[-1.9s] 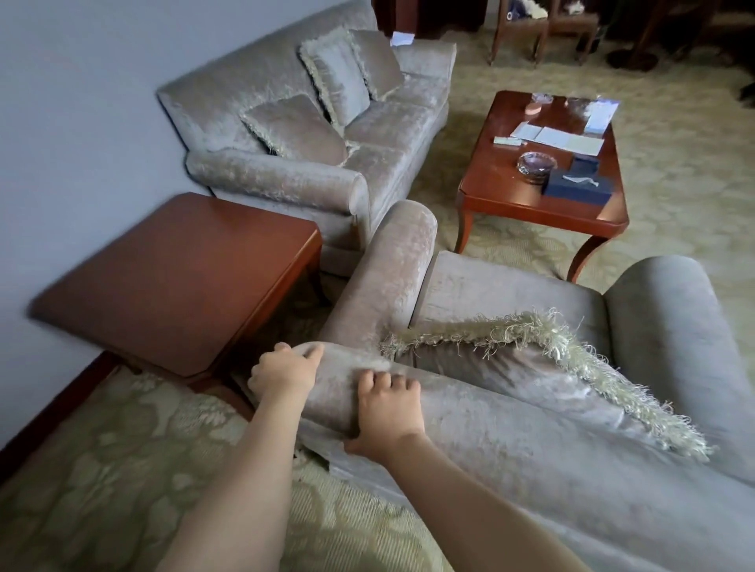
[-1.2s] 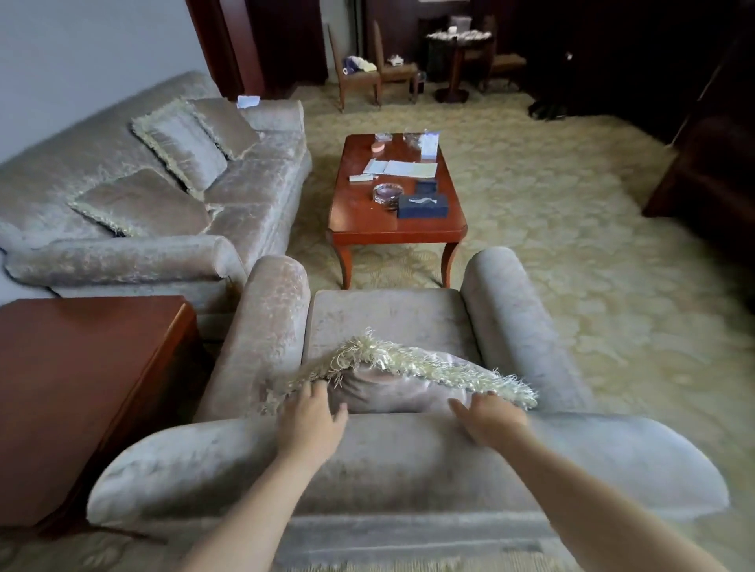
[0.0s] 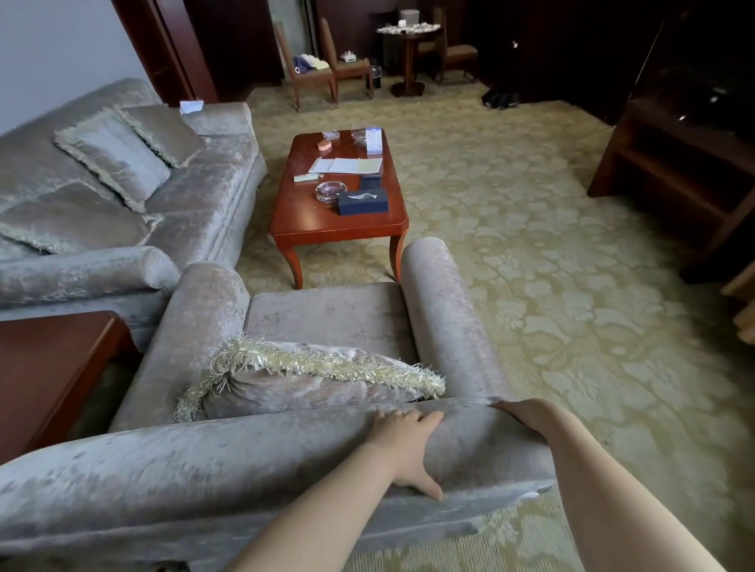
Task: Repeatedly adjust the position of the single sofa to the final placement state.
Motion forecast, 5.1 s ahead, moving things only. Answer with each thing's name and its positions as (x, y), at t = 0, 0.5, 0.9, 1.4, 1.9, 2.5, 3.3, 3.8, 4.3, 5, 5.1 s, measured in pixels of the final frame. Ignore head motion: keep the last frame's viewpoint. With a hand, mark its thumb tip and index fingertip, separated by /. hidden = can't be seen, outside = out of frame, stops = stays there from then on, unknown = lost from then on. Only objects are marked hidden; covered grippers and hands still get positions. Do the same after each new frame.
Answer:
grey velvet armchair: (313, 407) (313, 402) (307, 401) (330, 411) (391, 376) (366, 343) (361, 347) (360, 345) (380, 348) (393, 369) (366, 380)
left hand: (441, 498)/(440, 407) (454, 461)/(434, 397) (446, 443)/(434, 398) (429, 413)/(406, 379) (392, 404)/(341, 474) (392, 428)/(389, 517) (485, 453)/(507, 483) (494, 445)/(518, 459) (485, 456)/(488, 496) outside outside
right hand: (487, 399)/(515, 421) (460, 398)/(463, 407) (462, 396)/(466, 402) (440, 423)/(440, 395) (470, 393)/(438, 362) (410, 398)/(380, 398) (463, 488)/(439, 492) (471, 478)/(451, 474) (464, 495)/(450, 495) (394, 487)/(344, 427) (337, 497)/(294, 431)

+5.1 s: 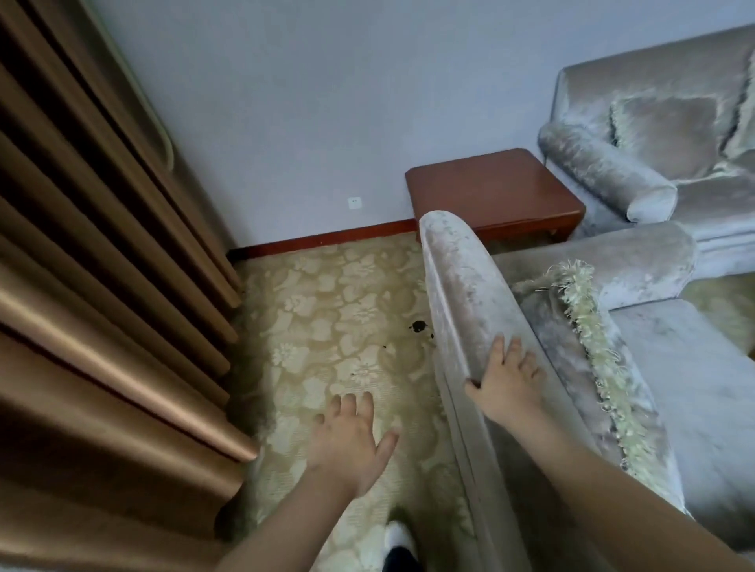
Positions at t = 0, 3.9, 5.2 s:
grey velvet armchair: (578, 389) (550, 244) (554, 246)
left hand: (397, 422)/(369, 384) (462, 216)/(459, 223) (435, 228)/(438, 245)
right hand: (464, 377)/(503, 332) (458, 261)/(443, 282) (448, 224)/(435, 231)

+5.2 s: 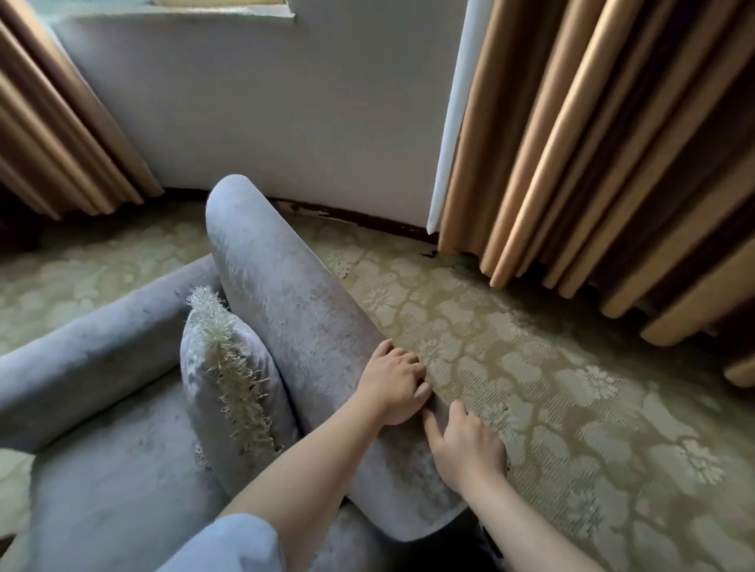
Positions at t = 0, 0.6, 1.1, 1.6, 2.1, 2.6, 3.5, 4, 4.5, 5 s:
grey velvet armchair: (242, 389) (263, 470) (297, 433) (263, 365) (259, 328) (248, 294) (224, 240) (193, 250) (181, 256) (192, 256)
left hand: (433, 377)/(421, 379) (387, 340)/(317, 373) (363, 336)/(310, 379) (328, 351)/(292, 395) (277, 279)/(262, 319) (263, 264)/(260, 300) (255, 265)/(295, 273) (270, 269)/(298, 274) (244, 210)/(268, 215) (249, 187)/(254, 200)
right hand: (425, 410)/(451, 416) (451, 404)/(458, 401) (376, 330)/(361, 321) (273, 289)/(263, 290) (240, 259)/(225, 271) (234, 237)/(222, 250) (257, 199)/(238, 214) (247, 192)/(259, 203) (239, 200)/(254, 209) (259, 190)/(270, 208)

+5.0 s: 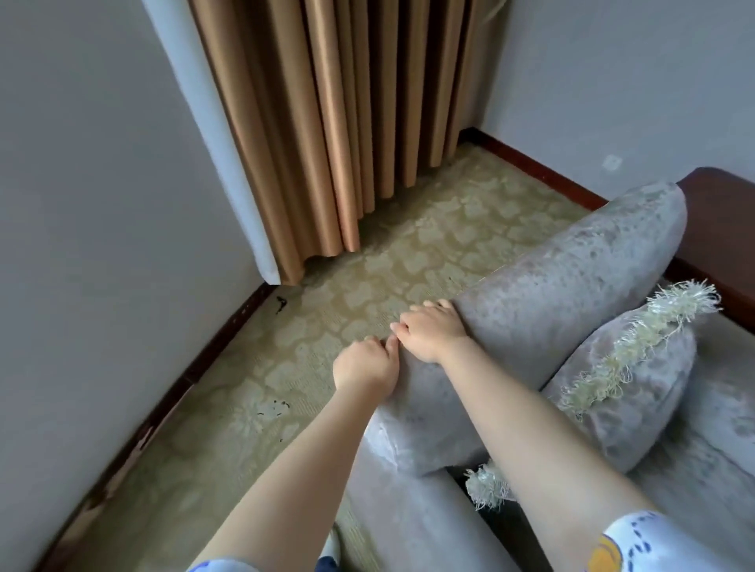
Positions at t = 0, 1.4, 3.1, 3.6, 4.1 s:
grey velvet armchair: (566, 366) (524, 375) (604, 267) (680, 288) (668, 345)
left hand: (390, 332)/(374, 354) (377, 240)/(385, 220) (641, 210)/(676, 211) (651, 213)/(665, 203) unknown
right hand: (393, 321)/(403, 325) (453, 285)/(527, 291) (577, 245)/(575, 280) (679, 222)/(667, 224) (682, 202)/(663, 223)

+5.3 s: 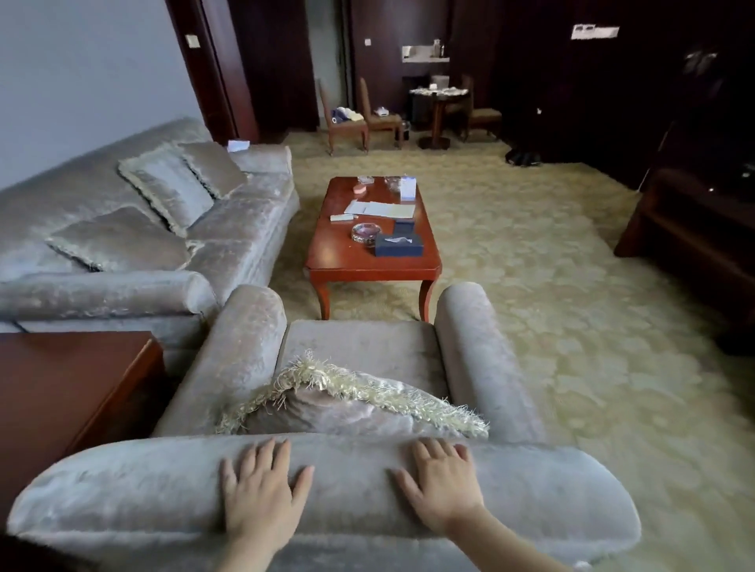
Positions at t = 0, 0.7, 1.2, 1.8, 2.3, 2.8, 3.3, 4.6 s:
grey velvet armchair: (348, 425) (385, 456) (457, 439) (439, 396) (432, 380) (442, 374) (439, 383) (401, 416)
left hand: (312, 456)/(285, 480) (336, 477)/(279, 483) (469, 463)/(431, 538) (460, 477)/(428, 541) (555, 519)/(561, 552) (593, 508)/(592, 527) (588, 521)/(586, 556) outside
right hand: (393, 468)/(409, 447) (466, 542)/(426, 456) (538, 455)/(498, 437) (478, 483)/(445, 483) (584, 563)/(563, 555) (614, 540)/(576, 543) (610, 550)/(580, 546) (388, 527)/(379, 487)

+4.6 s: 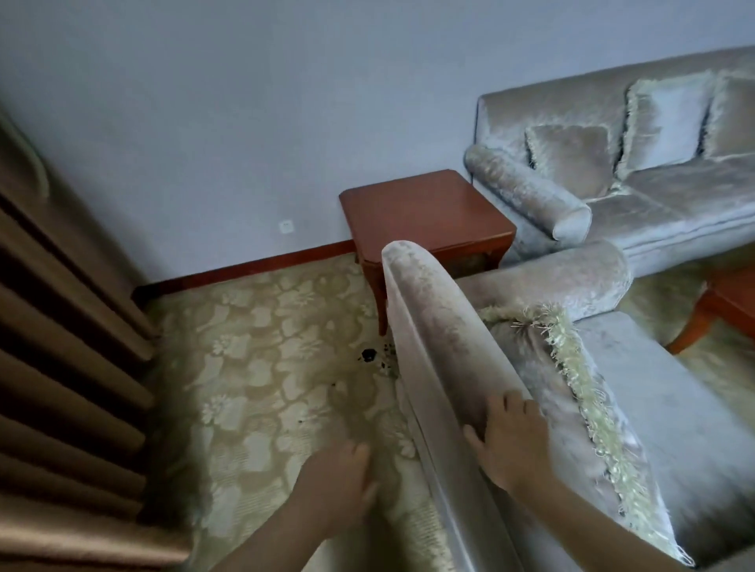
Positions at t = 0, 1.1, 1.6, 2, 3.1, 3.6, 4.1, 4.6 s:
grey velvet armchair: (566, 413) (494, 366) (502, 344) (504, 323) (462, 328) (468, 359) (546, 397) (604, 477)
left hand: (380, 473)/(367, 453) (404, 310)/(416, 294) (432, 263)/(428, 254) (435, 259)/(431, 256) (415, 253)/(426, 241) (472, 397)/(505, 370) outside outside
right hand: (468, 434)/(491, 416) (432, 330)/(479, 338) (437, 319)/(480, 336) (408, 261)/(441, 270) (409, 301)/(445, 299) (462, 515)/(526, 541) outside outside

